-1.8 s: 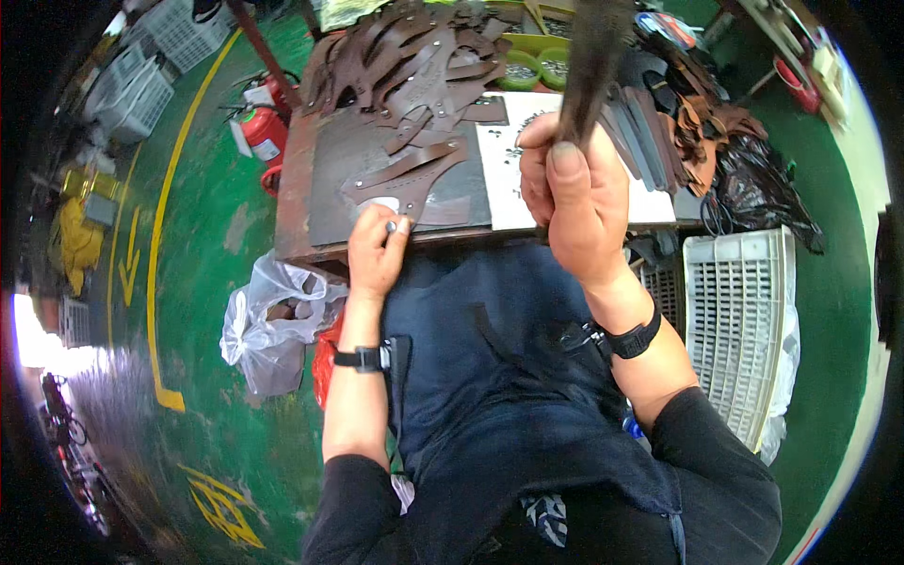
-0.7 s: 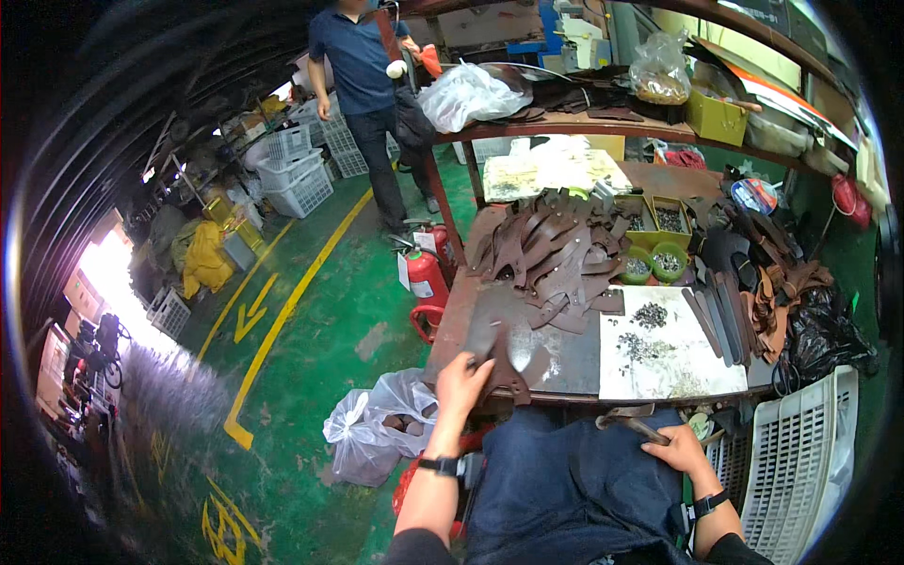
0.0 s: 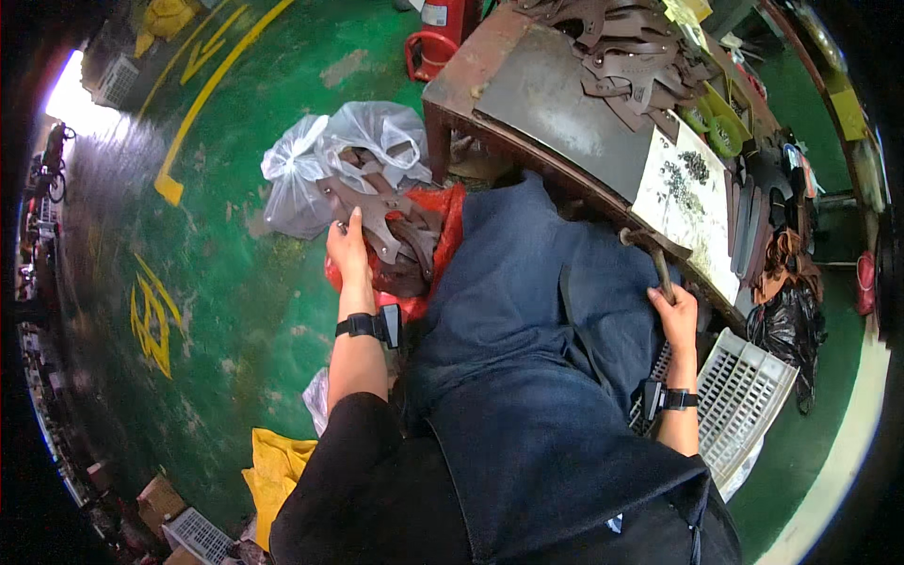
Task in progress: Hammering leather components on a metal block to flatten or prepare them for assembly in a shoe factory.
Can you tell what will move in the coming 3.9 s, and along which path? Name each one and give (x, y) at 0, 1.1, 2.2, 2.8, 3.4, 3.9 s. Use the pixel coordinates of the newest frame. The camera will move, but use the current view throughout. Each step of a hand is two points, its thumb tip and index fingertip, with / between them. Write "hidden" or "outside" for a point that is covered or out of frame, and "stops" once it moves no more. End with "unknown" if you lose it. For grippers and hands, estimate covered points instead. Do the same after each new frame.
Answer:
metal hammer: (658, 261) (636, 273) (653, 277) (628, 265) stops
small metal punch: (342, 227) (465, 168) (502, 214) (541, 91) (579, 54) (606, 25)
brown leather sandal upper: (373, 212) hidden (419, 238) hidden hidden hidden
brown leather sandal upper: hidden hidden hidden hidden (618, 71) (642, 72)
left hand: (356, 212)/(355, 222) (484, 164)/(486, 164) (520, 217)/(518, 212) (562, 101)/(565, 87) (594, 61)/(577, 42) (628, 37)/(612, 37)

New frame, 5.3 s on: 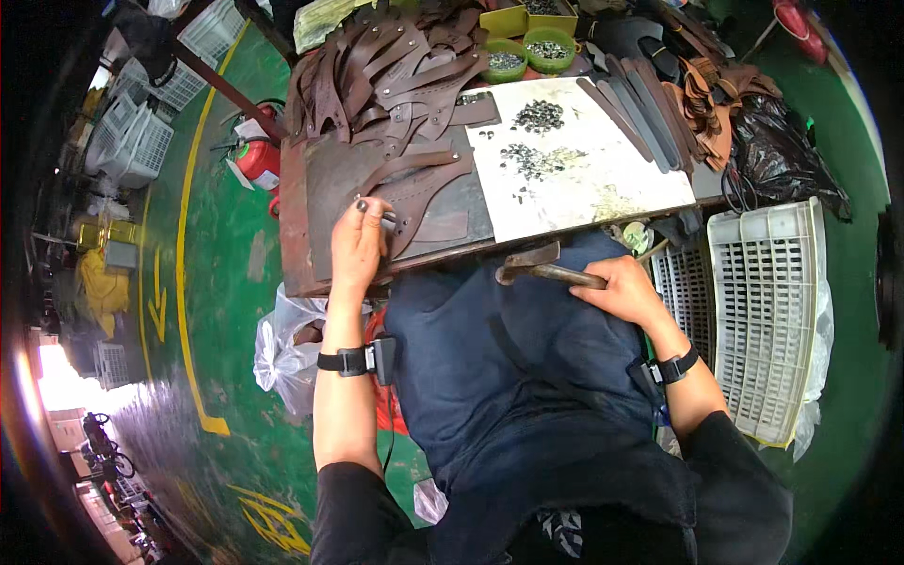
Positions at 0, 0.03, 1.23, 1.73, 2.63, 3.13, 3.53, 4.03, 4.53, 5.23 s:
metal hammer: (551, 271) (551, 272) (492, 190) (430, 223) (485, 95) (514, 179) (560, 252) (563, 245) (575, 248) (559, 252)
small metal punch: (363, 206) (367, 208) (386, 211) (397, 217) (407, 251) (392, 210) (341, 236) (338, 387) (316, 350) (392, 114)
brown leather sandal upper: (412, 191) (412, 191) (414, 194) (422, 184) (416, 190) (419, 187) (379, 225) (326, 366) (385, 357) hidden
left hand: (378, 203)/(388, 212) (383, 206)/(392, 216) (400, 213)/(400, 222) (410, 219)/(405, 221) (414, 239)/(410, 232) (402, 210)/(400, 201) (358, 235)/(354, 239) (321, 383)/(330, 380) (326, 351)/(330, 343) (411, 125)/(383, 117)
right hand: (578, 292)/(597, 290) (577, 292)/(596, 290) (518, 246)/(513, 266) (455, 253)/(475, 250) (481, 196)/(462, 204) (537, 230)/(540, 234) (579, 286)/(586, 285) (578, 279)/(575, 277) (585, 283)/(584, 275) (579, 284)/(576, 277)

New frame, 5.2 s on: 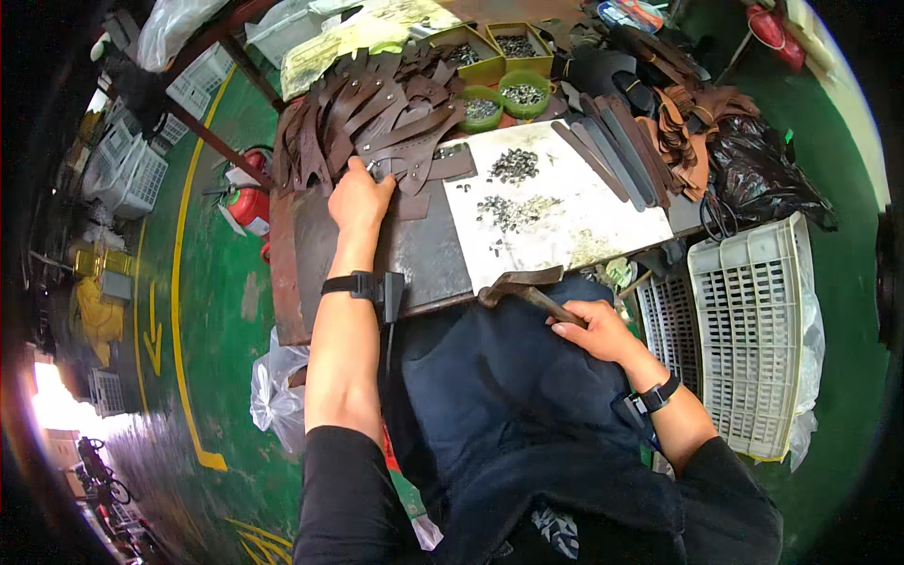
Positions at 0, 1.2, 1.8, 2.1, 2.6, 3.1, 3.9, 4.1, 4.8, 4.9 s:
metal hammer: (537, 298) (536, 290) (473, 272) (405, 272) (466, 233) (452, 256) (477, 258) (495, 185) (535, 293) (531, 303)
small metal punch: (371, 168) (340, 276) (367, 265) (369, 265) (361, 272) (372, 282) (361, 314) (360, 318) (397, 272) (390, 277)
brown leather sandal upper: (407, 148) (388, 255) (393, 250) (400, 238) (391, 250) (390, 253) (393, 266) (390, 269) (409, 264) (402, 269)
left hand: (390, 179)/(363, 171) (350, 275)/(357, 272) (378, 267)/(380, 267) (383, 270)/(385, 269) (376, 274)/(377, 280) (385, 280)/(382, 281) (374, 304)/(372, 301) (371, 306)/(373, 304) (396, 272)/(388, 269) (390, 283)/(382, 282)
right hand: (557, 328)/(555, 321) (554, 327)/(556, 321) (495, 343)/(485, 318) (438, 300)/(452, 293) (489, 312)/(476, 309) (476, 311)/(472, 322) (494, 296)/(503, 295) (488, 274)/(472, 268) (553, 330)/(569, 332) (553, 335)/(571, 335)

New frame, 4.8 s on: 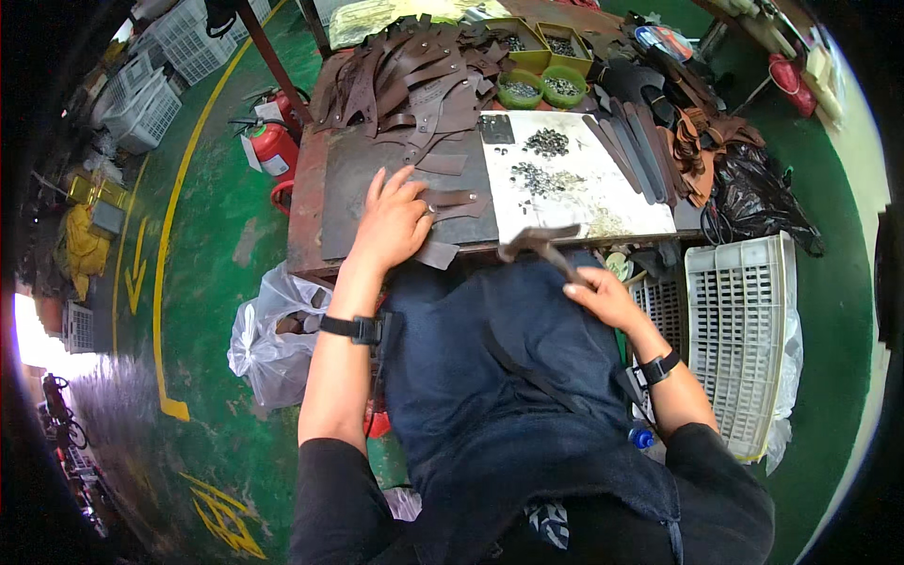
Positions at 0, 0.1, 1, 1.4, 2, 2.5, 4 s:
metal hammer: (551, 254) (544, 267) (561, 251) (542, 261) (545, 264) (536, 257) (500, 165)
small metal punch: (428, 212) (417, 217) hidden hidden (339, 127) (395, 228) (379, 199)
brown leather sandal upper: (441, 206) (431, 211) (366, 360) hidden hidden hidden hidden
brown leather sandal upper: hidden hidden hidden hidden (363, 92) (415, 182) (417, 186)
left hand: (428, 211)/(419, 209) (417, 223)/(408, 222) (323, 363)/(328, 356) (314, 194)/(317, 186) (345, 129)/(342, 105) (394, 236)/(405, 216) (393, 200)/(392, 210)
right hand: (564, 291)/(576, 297) (561, 299)/(576, 303) (571, 286)/(575, 288) (562, 295)/(571, 297) (561, 294)/(569, 297) (558, 292)/(569, 294) (515, 221)/(513, 232)

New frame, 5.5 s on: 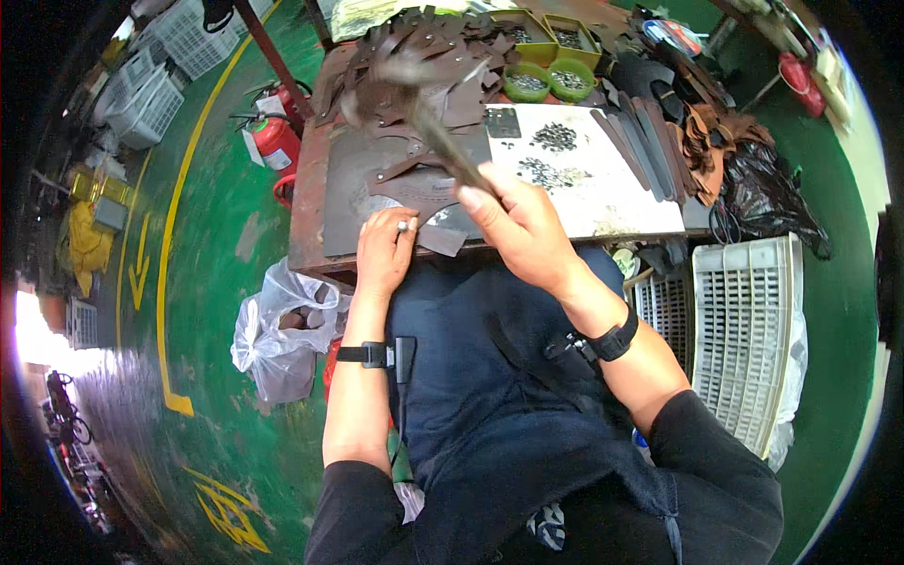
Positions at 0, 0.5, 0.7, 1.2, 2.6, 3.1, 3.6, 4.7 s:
metal hammer: (435, 130) (505, 168) (562, 274) (576, 251) (547, 261) (548, 258) (552, 253) (492, 162)
small metal punch: (403, 226) (396, 218) (410, 179) (271, 295) (421, 126) (398, 224) (396, 195) (395, 204)
brown leather sandal upper: (424, 189) (430, 189) (445, 185) (324, 270) hidden hidden hidden hidden
brown leather sandal upper: hidden hidden hidden hidden (423, 99) (428, 182) stops
left hand: (413, 223)/(413, 220) (408, 215)/(411, 214) (422, 180)/(416, 174) (288, 284)/(297, 285) (431, 137)/(408, 119) (414, 226)/(393, 210) (407, 199)/(413, 203) (408, 205)/(410, 215)
right hand: (463, 198)/(464, 196) (516, 223)/(521, 230) (571, 302)/(589, 306) (580, 286)/(593, 290) (567, 294)/(581, 299) (567, 292)/(580, 296) (568, 292)/(579, 293) (516, 226)/(528, 238)

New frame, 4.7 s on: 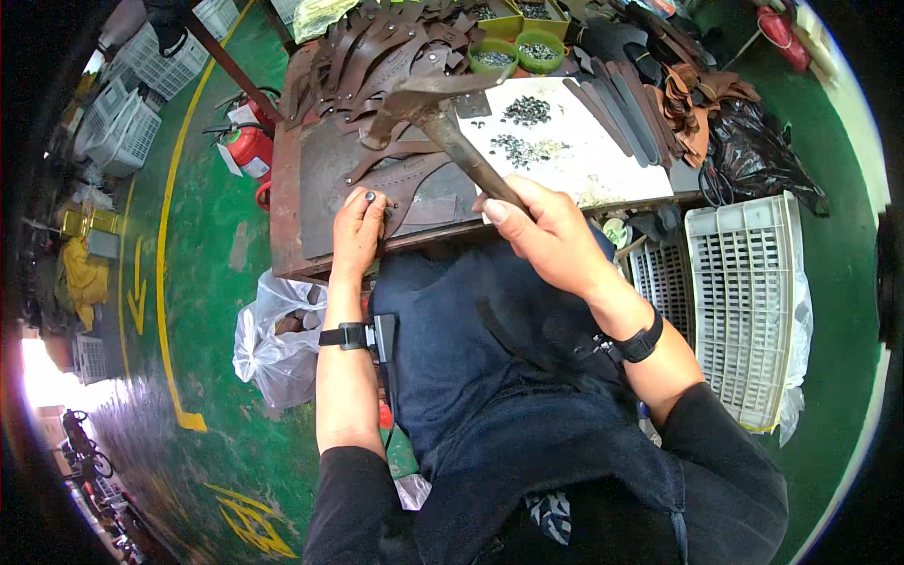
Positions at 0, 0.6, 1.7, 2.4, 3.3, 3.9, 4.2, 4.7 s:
metal hammer: (455, 144) (510, 104) (511, 195) (558, 212) (537, 236) (532, 237) stops
small metal punch: (370, 198) (375, 203) (373, 203) (292, 360) (345, 179) (357, 100) (357, 222) (334, 139)
brown leather sandal upper: (403, 174) (405, 171) (402, 176) (303, 328) hidden hidden hidden hidden
brown leather sandal upper: hidden hidden hidden hidden hidden (387, 75) (395, 177) (396, 132)
left hand: (383, 197)/(386, 207) (386, 204)/(384, 210) (391, 202)/(386, 206) (300, 348)/(313, 350) (360, 178)/(355, 164) (381, 106)/(379, 112) (372, 221)/(363, 219) (348, 135)/(349, 140)
right hand: (486, 208)/(502, 219) (513, 175)/(506, 174) (513, 230)/(523, 231) (571, 253)/(574, 255) (558, 269)/(570, 269) (556, 268)/(565, 267) stops

